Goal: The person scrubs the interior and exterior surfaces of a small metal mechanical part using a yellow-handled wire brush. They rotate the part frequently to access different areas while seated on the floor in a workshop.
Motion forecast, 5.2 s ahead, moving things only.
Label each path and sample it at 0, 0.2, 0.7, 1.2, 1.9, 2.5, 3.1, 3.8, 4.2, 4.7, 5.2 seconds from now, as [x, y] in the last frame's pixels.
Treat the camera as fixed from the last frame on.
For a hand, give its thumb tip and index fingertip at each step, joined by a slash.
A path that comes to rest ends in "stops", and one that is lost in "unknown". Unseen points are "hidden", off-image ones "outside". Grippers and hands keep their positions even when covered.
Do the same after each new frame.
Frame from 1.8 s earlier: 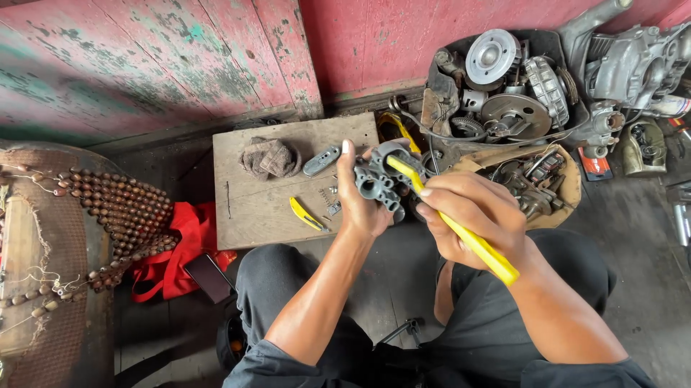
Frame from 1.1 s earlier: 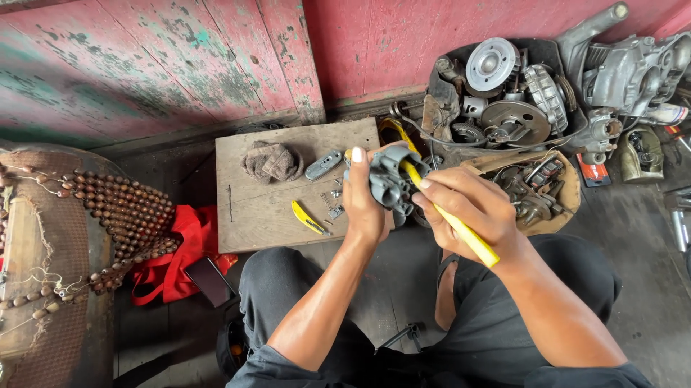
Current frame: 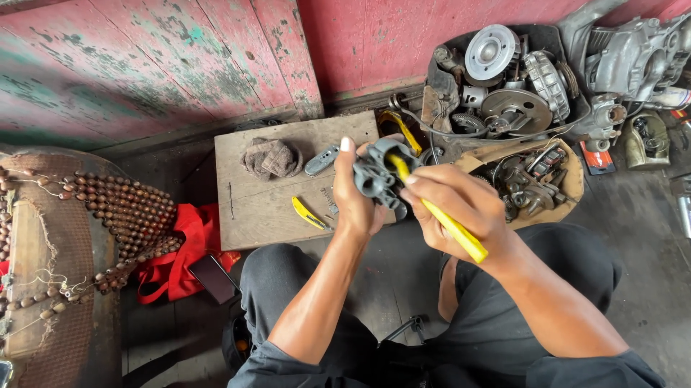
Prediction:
yellow-handled wire brush: [434, 208] [437, 206] [573, 194] [533, 206] [435, 212] [438, 208] [440, 205] [442, 203] [444, 210] [446, 211] [456, 206]
left hand: [348, 140]/[396, 140] [351, 151]/[393, 139] [341, 139]/[408, 144] [337, 138]/[406, 141] [341, 148]/[397, 141] [340, 148]/[389, 142] [345, 153]/[383, 136] [338, 153]/[386, 139] [342, 157]/[391, 137] [343, 167]/[383, 136] [343, 174]/[384, 141]
right hand: [410, 189]/[405, 186] [414, 185]/[415, 181] [541, 171]/[548, 167] [500, 192]/[513, 179] [410, 192]/[407, 191] [413, 195]/[411, 189] [415, 185]/[423, 182] [414, 186]/[417, 189] [412, 187]/[422, 192] [413, 185]/[426, 198] [421, 186]/[433, 199]

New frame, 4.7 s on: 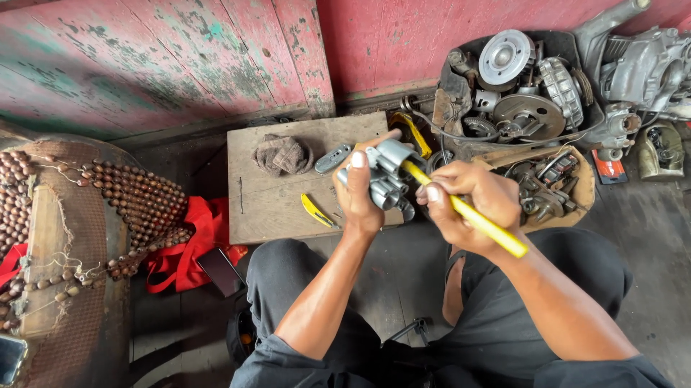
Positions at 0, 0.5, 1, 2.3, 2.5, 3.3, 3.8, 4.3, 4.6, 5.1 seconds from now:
grey metal carburetor body: [391, 172] [388, 177] [388, 174] [363, 170] [366, 169] [400, 172] [398, 173] [404, 174] stops
yellow-handled wire brush: [461, 207] [472, 202] [463, 209] [515, 171] [507, 177] [477, 191] [534, 200] [460, 192] [537, 188] [454, 194]
left hand: [360, 161]/[401, 133] [360, 168]/[401, 138] [360, 162]/[396, 134] [327, 137]/[390, 133] [330, 137]/[393, 134] [364, 127]/[430, 140] [357, 131]/[426, 153] [365, 133]/[423, 147] [348, 130]/[416, 141] [359, 135]/[416, 144]
right hand: [430, 181]/[442, 194] [438, 182]/[448, 195] [433, 181]/[444, 192] [500, 153]/[509, 146] [488, 164]/[506, 154] [450, 181]/[449, 181] [501, 170]/[521, 183] [439, 175]/[440, 178] [503, 157]/[520, 168] [438, 176]/[433, 177]

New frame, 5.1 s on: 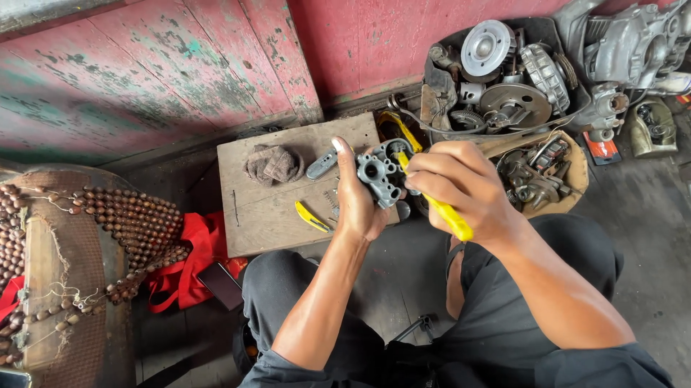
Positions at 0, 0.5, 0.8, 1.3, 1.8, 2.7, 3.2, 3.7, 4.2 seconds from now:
yellow-handled wire brush: [431, 196] [486, 194] [435, 199] [525, 176] [447, 197] [526, 169] [527, 178] [514, 193] [542, 222]
left hand: [337, 143]/[396, 146] [320, 146]/[388, 135] [327, 144]/[389, 133] [320, 147]/[381, 129] [341, 150]/[387, 132] [337, 149]/[369, 128] [334, 156]/[367, 126] [330, 154]/[378, 133] [336, 163]/[378, 136]
right hand: [414, 180]/[410, 181] [448, 177]/[463, 180] [412, 183]/[409, 183] [481, 156]/[501, 162] [420, 177]/[417, 177] [510, 135]/[524, 129] [491, 160]/[514, 160] [481, 176]/[505, 175] [495, 201]/[529, 201]

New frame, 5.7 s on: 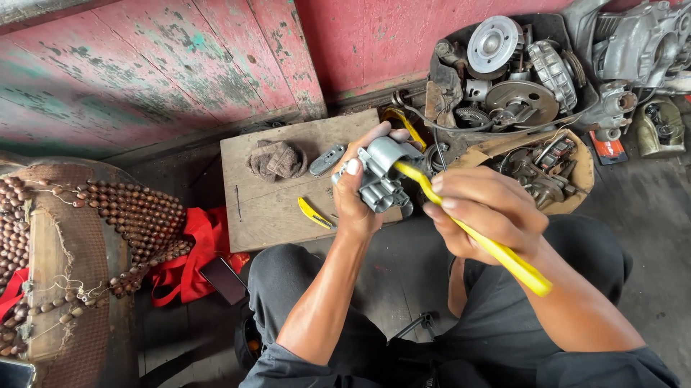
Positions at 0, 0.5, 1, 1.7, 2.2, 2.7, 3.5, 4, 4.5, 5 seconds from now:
grey metal carburetor body: [384, 172] [364, 165] [368, 173] [383, 167] [374, 169] [374, 177] [388, 176] [380, 173] [374, 174] [368, 172]
yellow-handled wire brush: [464, 223] [525, 191] [542, 238] [492, 208] [532, 201] [514, 215] [478, 216] [454, 204] [443, 210] [440, 213]
left hand: [357, 163]/[386, 124] [339, 165]/[357, 118] [328, 166]/[363, 126] [363, 164]/[375, 120] [337, 169]/[362, 123] [333, 172]/[370, 130] [355, 163]/[387, 127] [350, 154]/[391, 126] [347, 153]/[390, 128] [341, 150]/[380, 129]
right hand: [430, 205]/[444, 207] [482, 163]/[507, 167] [502, 215]/[535, 213] [452, 176]/[460, 181] [491, 180]/[518, 178] [478, 197]/[501, 196] [435, 200]/[446, 199] [415, 180]/[427, 187] [411, 188]/[426, 193] [408, 193]/[425, 203]

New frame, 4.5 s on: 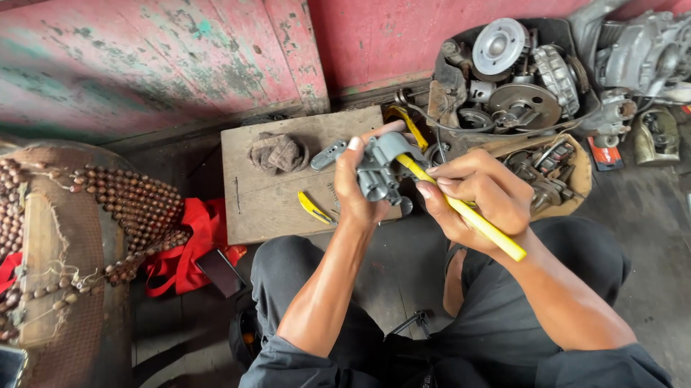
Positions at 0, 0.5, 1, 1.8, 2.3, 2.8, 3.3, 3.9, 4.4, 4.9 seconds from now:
grey metal carburetor body: [384, 167] [378, 165] [376, 161] [370, 163] [367, 166] [377, 169] [377, 170] [375, 168] [368, 168] [374, 178]
yellow-handled wire brush: [456, 204] [453, 207] [455, 207] [484, 224] [513, 228] [465, 222] [456, 217] [461, 212] [519, 212] [521, 200]
left hand: [359, 145]/[402, 122] [352, 142]/[392, 122] [353, 141]/[391, 121] [341, 149]/[379, 124] [331, 144]/[376, 125] [355, 155]/[392, 130] [357, 154]/[391, 131] [353, 153]/[385, 131] [331, 149]/[375, 127] [338, 155]/[385, 139]
right hand: [425, 180]/[439, 186] [422, 185]/[438, 196] [428, 186]/[441, 195] [445, 197]/[464, 215] [472, 215]/[501, 210] [437, 208]/[451, 210] [427, 200]/[445, 208] [432, 196]/[448, 203] [479, 188]/[498, 199] [490, 172]/[504, 165]

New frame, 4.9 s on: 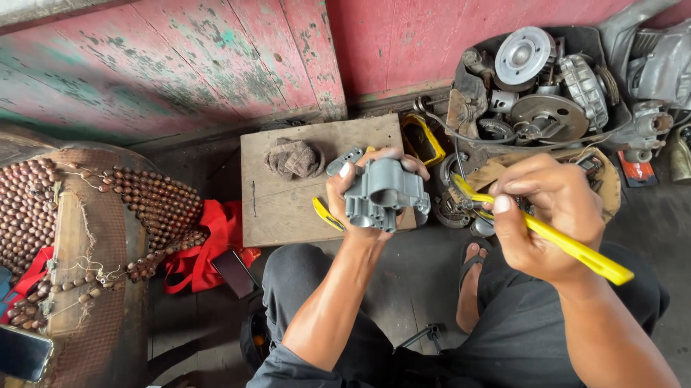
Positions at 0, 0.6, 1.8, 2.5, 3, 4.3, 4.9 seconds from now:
grey metal carburetor body: [385, 194] [394, 175] [444, 177] [432, 182] [426, 191] [425, 192] [424, 197]
yellow-handled wire brush: [538, 226] [540, 246] [551, 194] [538, 194] [517, 216] [535, 218] [609, 219]
left hand: [350, 170]/[398, 155] [359, 162]/[400, 130] [450, 226]/[433, 129] [412, 183]/[416, 141] [400, 168]/[425, 157] [402, 172]/[423, 159] [395, 167]/[429, 165]
right hand: [505, 194]/[520, 188] [506, 224]/[520, 216] [504, 185]/[498, 173] [493, 181]/[485, 179] [467, 198]/[465, 197] [486, 197]/[483, 194] [570, 199]/[560, 192]

